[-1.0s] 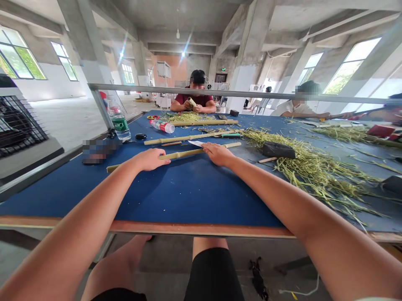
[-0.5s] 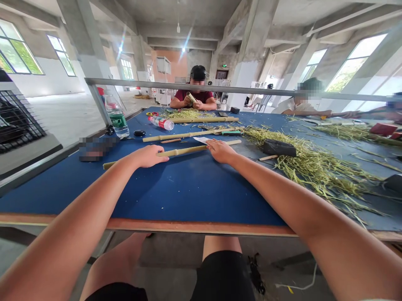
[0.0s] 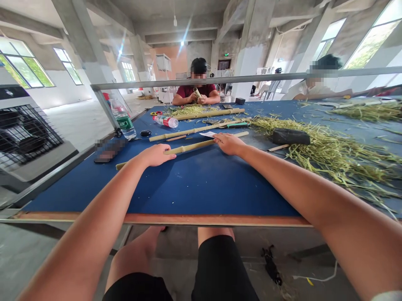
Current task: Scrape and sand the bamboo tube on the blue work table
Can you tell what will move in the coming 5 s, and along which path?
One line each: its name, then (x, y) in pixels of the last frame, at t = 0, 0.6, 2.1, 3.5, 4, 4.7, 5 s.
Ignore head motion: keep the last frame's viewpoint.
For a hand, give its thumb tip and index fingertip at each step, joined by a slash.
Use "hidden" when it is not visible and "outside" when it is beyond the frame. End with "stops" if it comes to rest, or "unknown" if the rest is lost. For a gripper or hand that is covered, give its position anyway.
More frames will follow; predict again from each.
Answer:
silver scraping blade: (209, 135) (206, 135) (201, 137) (197, 139) stops
right hand: (215, 140)/(212, 137) (214, 139)/(210, 137) (209, 142)/(205, 138) (205, 145)/(200, 140) (205, 148)/(201, 140) stops

